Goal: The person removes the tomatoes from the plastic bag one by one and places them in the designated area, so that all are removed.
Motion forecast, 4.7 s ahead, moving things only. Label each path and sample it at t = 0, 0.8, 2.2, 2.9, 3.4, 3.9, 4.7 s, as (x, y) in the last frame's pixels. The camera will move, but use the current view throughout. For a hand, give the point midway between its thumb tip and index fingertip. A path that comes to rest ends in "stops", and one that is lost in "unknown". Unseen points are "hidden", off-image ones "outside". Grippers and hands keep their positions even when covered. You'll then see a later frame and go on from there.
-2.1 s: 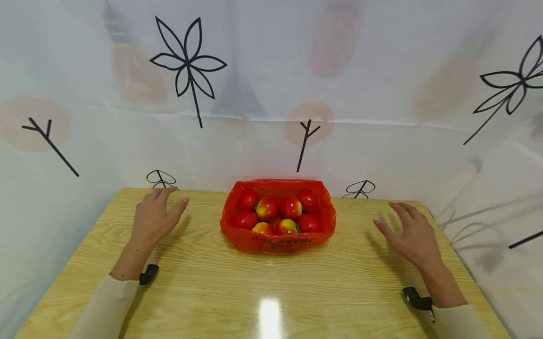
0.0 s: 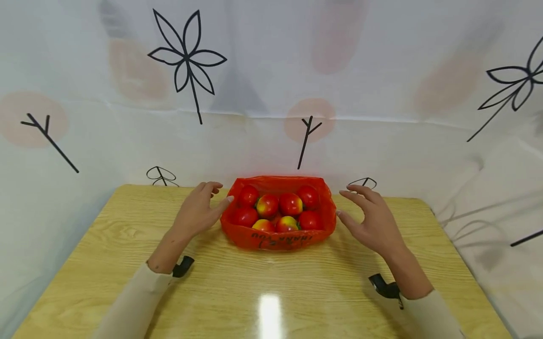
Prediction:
red-yellow tomato: (288, 225) (288, 225) (287, 229) (288, 226) (291, 220) (294, 210) (311, 198)
left hand: (233, 194) (244, 190) (247, 185) (247, 187) stops
right hand: (347, 204) (316, 204) (288, 234) (288, 229) (292, 223) (297, 212) (317, 198)

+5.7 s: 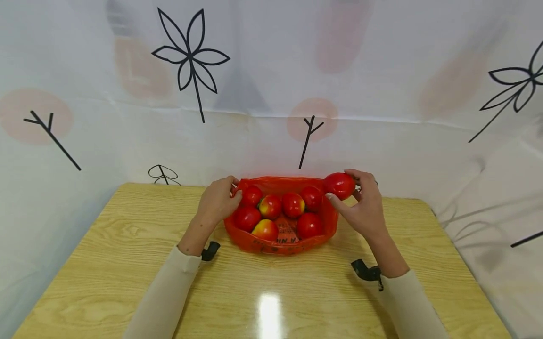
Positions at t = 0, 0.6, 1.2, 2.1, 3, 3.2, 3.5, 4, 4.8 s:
red-yellow tomato: (339, 186) (352, 186) (354, 191) (350, 201) stops
right hand: (346, 184) (360, 183) (363, 188) (358, 199) (359, 199) (360, 199) (360, 198) (357, 192) (337, 192)

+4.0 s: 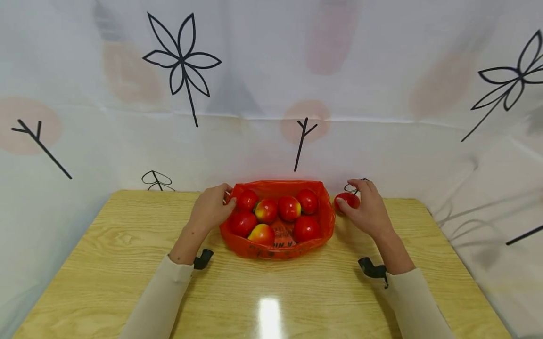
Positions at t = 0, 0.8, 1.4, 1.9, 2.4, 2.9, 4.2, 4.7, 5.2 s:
red-yellow tomato: (289, 209) (289, 209) (289, 209) (289, 209) (289, 209) (288, 209) (289, 209) (292, 205) (299, 201)
right hand: (353, 193) (332, 194) (314, 199) (300, 204) (293, 209) (289, 212) (293, 210) (294, 206) (304, 201)

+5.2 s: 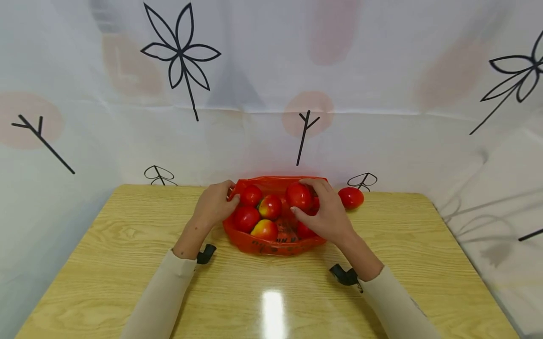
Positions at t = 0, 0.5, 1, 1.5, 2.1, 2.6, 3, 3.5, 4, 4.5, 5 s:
red-yellow tomato: (300, 196) (307, 191) (315, 193) (324, 191) (340, 189) (354, 186) (361, 184) (371, 184) (378, 187) (380, 191) (377, 195)
right hand: (304, 196) (313, 193) (323, 195) (332, 191) (348, 190) (363, 185) (370, 183) (380, 181) (389, 184) (391, 188) (389, 193)

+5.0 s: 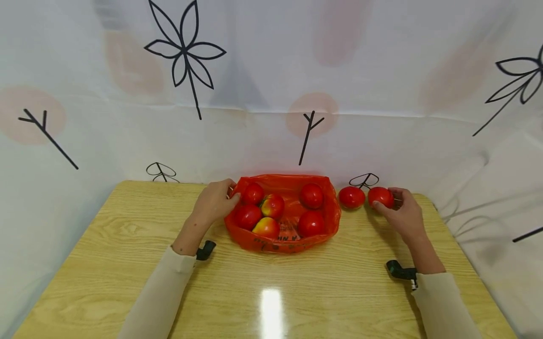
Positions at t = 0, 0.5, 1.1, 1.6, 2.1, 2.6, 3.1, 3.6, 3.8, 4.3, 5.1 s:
right hand: (391, 196) (390, 197) (391, 194) (385, 187) (373, 187) (352, 196) (336, 206) (325, 216) (323, 219) (317, 224) (314, 229)

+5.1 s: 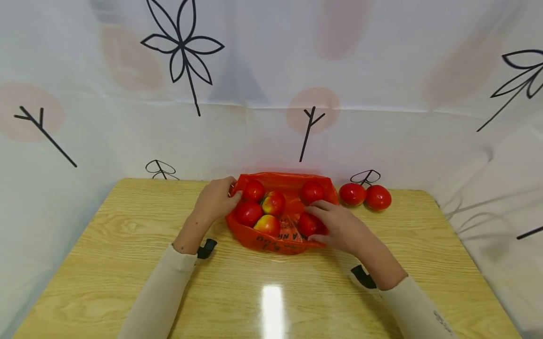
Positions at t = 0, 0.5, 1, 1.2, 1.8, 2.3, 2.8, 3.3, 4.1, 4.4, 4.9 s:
red tomato: (311, 224) (312, 221) (313, 216) (315, 214) (320, 211) (331, 206) (344, 199) (354, 195) (376, 190) (384, 190) (392, 189)
right hand: (315, 227) (315, 225) (319, 219) (320, 217) (326, 214) (337, 211) (351, 204) (362, 199) (382, 193) (388, 192) (397, 190)

